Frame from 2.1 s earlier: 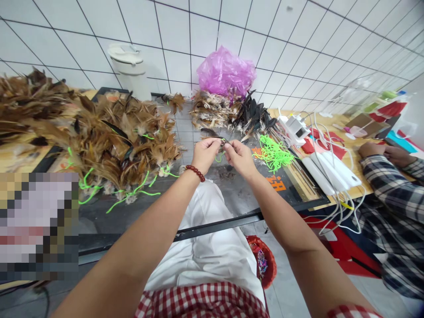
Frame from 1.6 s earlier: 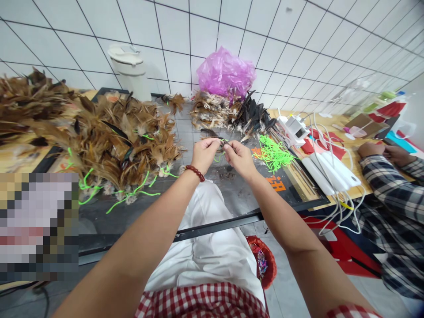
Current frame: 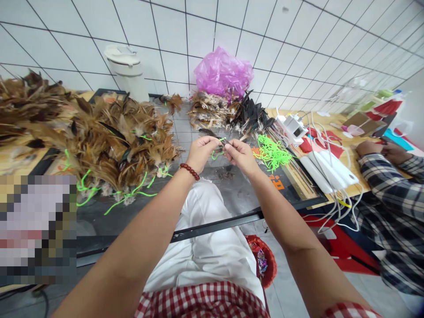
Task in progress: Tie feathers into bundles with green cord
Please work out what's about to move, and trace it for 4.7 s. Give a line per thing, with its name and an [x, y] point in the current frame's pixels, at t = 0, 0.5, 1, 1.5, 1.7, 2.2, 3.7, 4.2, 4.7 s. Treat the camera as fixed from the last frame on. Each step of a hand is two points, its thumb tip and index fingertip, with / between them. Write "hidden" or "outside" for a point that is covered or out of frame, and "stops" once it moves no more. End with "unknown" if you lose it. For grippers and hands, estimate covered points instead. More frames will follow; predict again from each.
small blue-handled thread snips: [229, 143] [238, 141] [240, 139] [240, 139] [240, 139] [225, 144] stops
left hand: [220, 142]/[221, 144] [227, 147]/[226, 149] [226, 147]/[225, 147] [227, 147]/[225, 147] [228, 146]/[226, 148] [219, 139]/[217, 140] [218, 143]/[220, 142] [222, 142]/[222, 143] [221, 135]/[216, 145]
right hand: [224, 146]/[227, 152] [228, 141]/[231, 145] [230, 137]/[235, 144] [229, 137]/[233, 144] [229, 137]/[233, 143] [220, 145]/[217, 145] [220, 143]/[220, 148] [223, 142]/[224, 150] [221, 147]/[223, 155]

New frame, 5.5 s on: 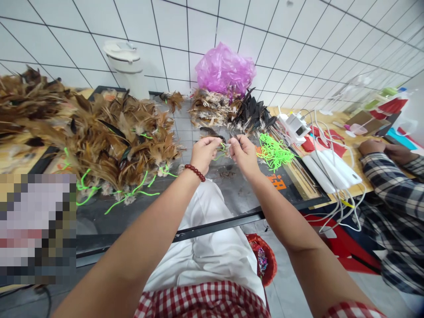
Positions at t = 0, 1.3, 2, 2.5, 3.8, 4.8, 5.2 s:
neon green cord: [223, 147] [217, 142] stops
small blue-handled thread snips: [236, 139] [229, 145] stops
right hand: [230, 139]/[229, 146] [222, 146]/[225, 155] stops

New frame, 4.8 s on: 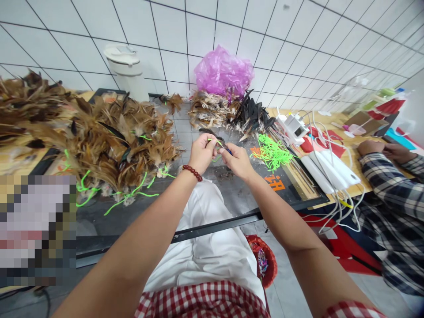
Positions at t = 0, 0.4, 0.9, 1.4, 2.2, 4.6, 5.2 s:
left hand: [217, 141]/[216, 142] [216, 143]/[216, 143] [217, 142]/[216, 143] [217, 142]/[216, 143] [217, 141]/[216, 143] [216, 134]/[213, 125] [221, 138]/[219, 140]

